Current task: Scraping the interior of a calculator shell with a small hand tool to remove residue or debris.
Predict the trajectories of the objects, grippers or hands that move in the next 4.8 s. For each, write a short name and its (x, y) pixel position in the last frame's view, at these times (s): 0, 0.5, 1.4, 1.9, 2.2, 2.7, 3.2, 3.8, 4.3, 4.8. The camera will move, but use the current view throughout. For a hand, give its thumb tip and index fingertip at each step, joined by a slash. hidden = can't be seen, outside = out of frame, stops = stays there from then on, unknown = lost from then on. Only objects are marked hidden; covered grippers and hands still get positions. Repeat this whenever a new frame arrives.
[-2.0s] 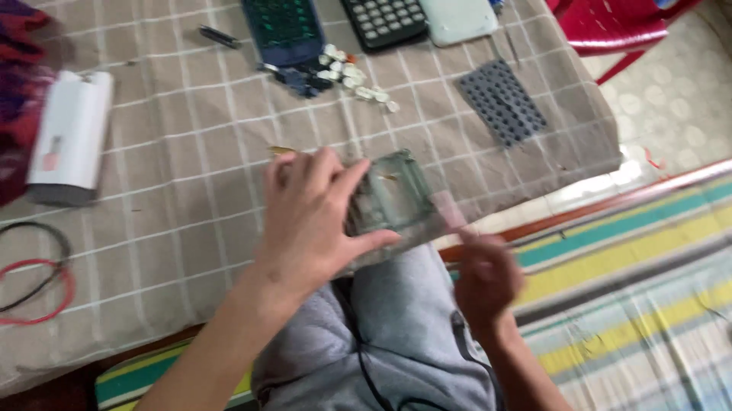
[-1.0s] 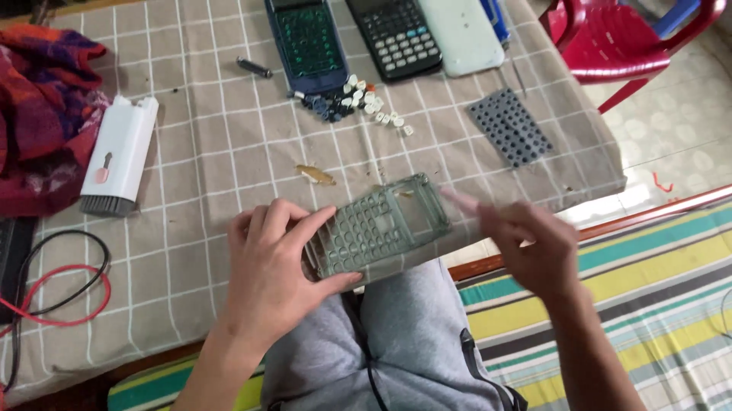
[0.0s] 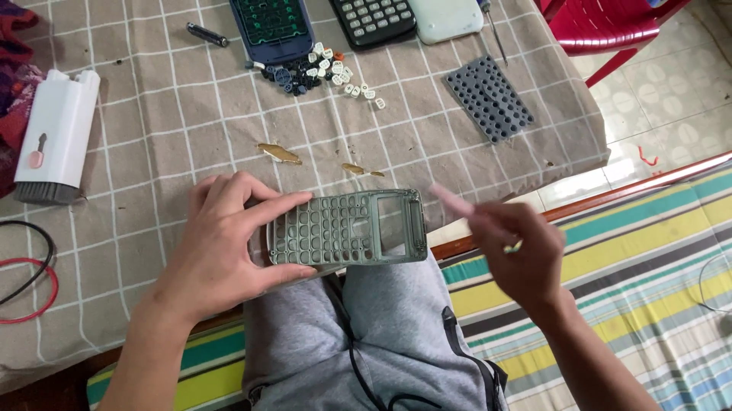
silver calculator front shell: (343, 229) (343, 227) (344, 226) (360, 226) (340, 223) (317, 181) stops
pink cleaning pen tool: (469, 212) (445, 243) (443, 204) (371, 276) (437, 256) (381, 226) (332, 261) (355, 228) (337, 227) (353, 227)
left hand: (310, 277)/(305, 192) (309, 278)/(304, 192) (312, 277)/(304, 192) (345, 282)/(307, 215) (328, 265)/(303, 211) (318, 253)/(253, 184) (308, 252)/(253, 196) stops
right hand: (466, 219)/(475, 211) (465, 243)/(461, 241) (452, 213)/(455, 212) (389, 289)/(395, 280) (442, 273)/(447, 268) (388, 246)/(388, 221) (362, 269)/(343, 249) (390, 248)/(363, 204) (369, 243)/(348, 213) (372, 241)/(349, 208)

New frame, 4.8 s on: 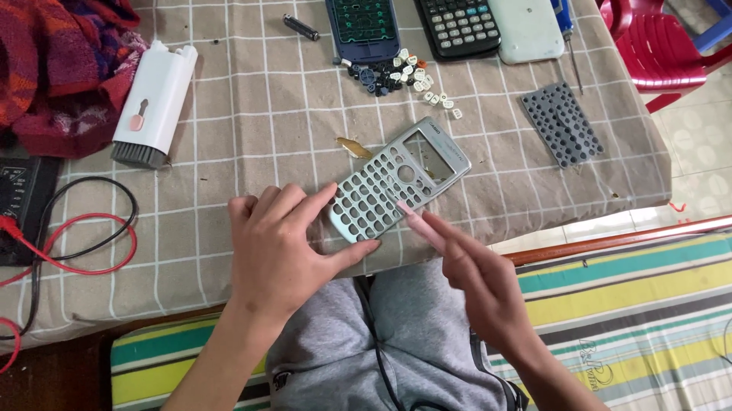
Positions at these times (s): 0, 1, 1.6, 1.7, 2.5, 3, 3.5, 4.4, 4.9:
silver calculator front shell: (398, 180) (398, 179) (400, 182) (397, 182) (398, 179) (398, 182) (396, 161) (392, 157) (390, 155)
pink cleaning pen tool: (427, 232) (436, 201) (414, 227) (409, 231) (417, 231) (422, 224) (418, 209) (424, 210) (429, 209)
left hand: (375, 246)/(333, 190) (373, 247)/(332, 189) (374, 257)/(332, 189) (374, 257)/(332, 189) (374, 255)/(330, 187) (369, 250)/(331, 183) (362, 221)/(334, 150) stops
right hand: (445, 248)/(424, 213) (452, 232)/(438, 203) (431, 250)/(417, 218) (428, 255)/(414, 222) (437, 253)/(417, 219) (439, 247)/(425, 210) (432, 237)/(420, 194) (434, 226)/(417, 185) (433, 225)/(421, 187)

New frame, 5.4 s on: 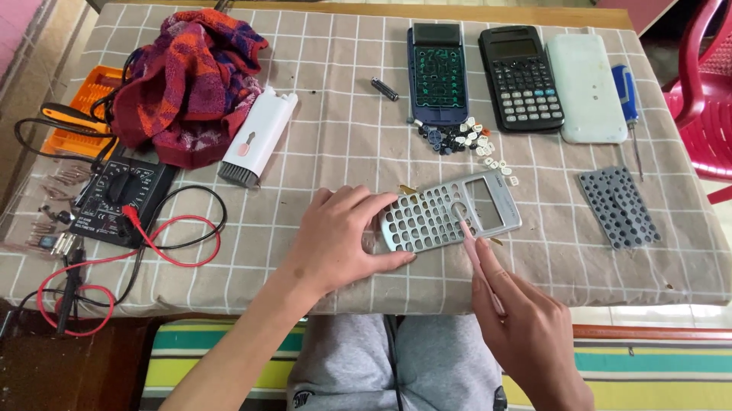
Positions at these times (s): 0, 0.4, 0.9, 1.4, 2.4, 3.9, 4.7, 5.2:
silver calculator front shell: (448, 212) (449, 214) (448, 213) (447, 212) (450, 212) (436, 221) stops
pink cleaning pen tool: (478, 264) (476, 264) (477, 264) (472, 262) (463, 255) (493, 236) (481, 239) (527, 201)
left hand: (410, 262)/(395, 196) (411, 263)/(394, 198) (413, 269)/(393, 201) (413, 267)/(392, 199) (414, 267)/(395, 199) (388, 265)/(387, 203) stops
right hand: (481, 281)/(473, 243) (482, 282)/(475, 245) (483, 281)/(474, 243) (480, 282)/(471, 244) (472, 280)/(469, 237) (508, 250)/(493, 223) (493, 246)/(475, 221) (530, 234)/(546, 187)

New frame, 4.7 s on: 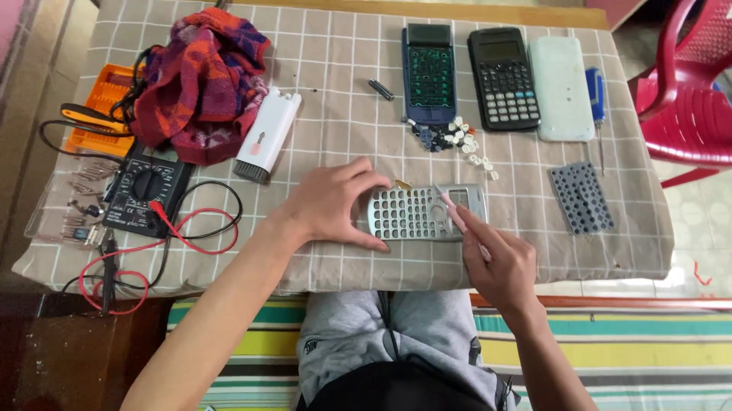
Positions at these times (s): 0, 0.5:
pink cleaning pen tool: (463, 226) (502, 195)
right hand: (473, 232)/(458, 211) (503, 222)/(518, 184)

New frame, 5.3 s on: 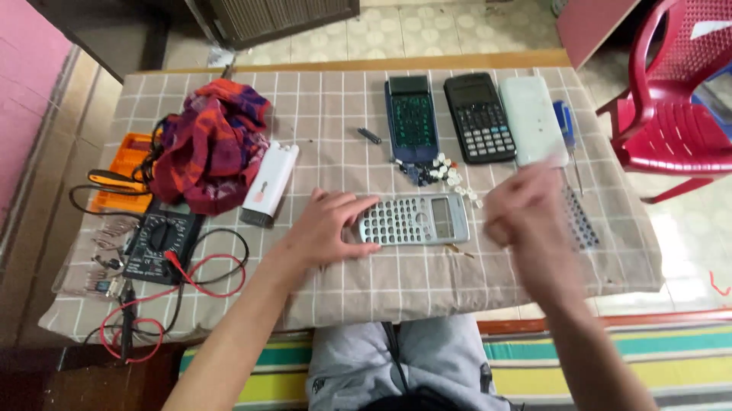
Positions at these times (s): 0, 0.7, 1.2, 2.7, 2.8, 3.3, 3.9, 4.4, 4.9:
pink cleaning pen tool: (546, 177) (480, 208) (474, 206) (438, 259) (436, 260) (403, 256) (406, 246) (421, 258) (422, 260)
left hand: (378, 252)/(378, 197) (377, 251)/(376, 198) (378, 254)/(377, 200) (380, 270)/(376, 214) (380, 270)/(376, 213) stops
right hand: (508, 204)/(510, 214) (473, 214)/(475, 201) (483, 208)/(467, 205) (436, 267)/(431, 244) (432, 270)/(426, 243) (408, 279)/(406, 242) (411, 273)/(403, 237) (421, 272)/(414, 234) (420, 276)/(425, 229)

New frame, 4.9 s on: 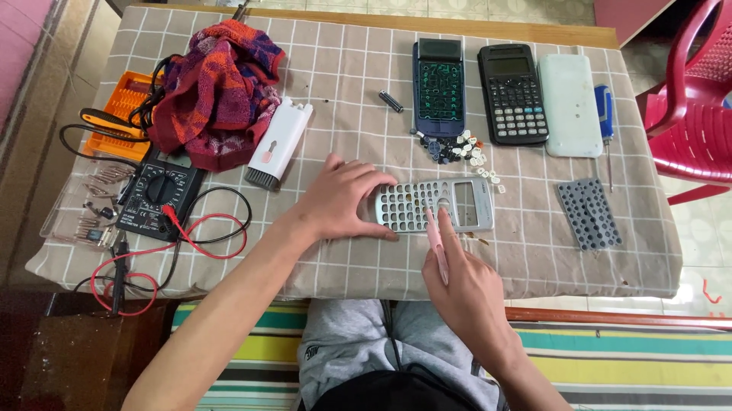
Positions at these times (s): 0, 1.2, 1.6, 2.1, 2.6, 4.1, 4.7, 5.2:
pink cleaning pen tool: (437, 243) (440, 236) (432, 244) (414, 226) (407, 235) (403, 241) stops
right hand: (433, 259)/(444, 210) (445, 247)/(439, 226) (428, 254)/(424, 229) (417, 242)/(406, 225) (419, 244)/(403, 234) (424, 254)/(399, 238) (430, 257)/(407, 245) (427, 256)/(401, 240)

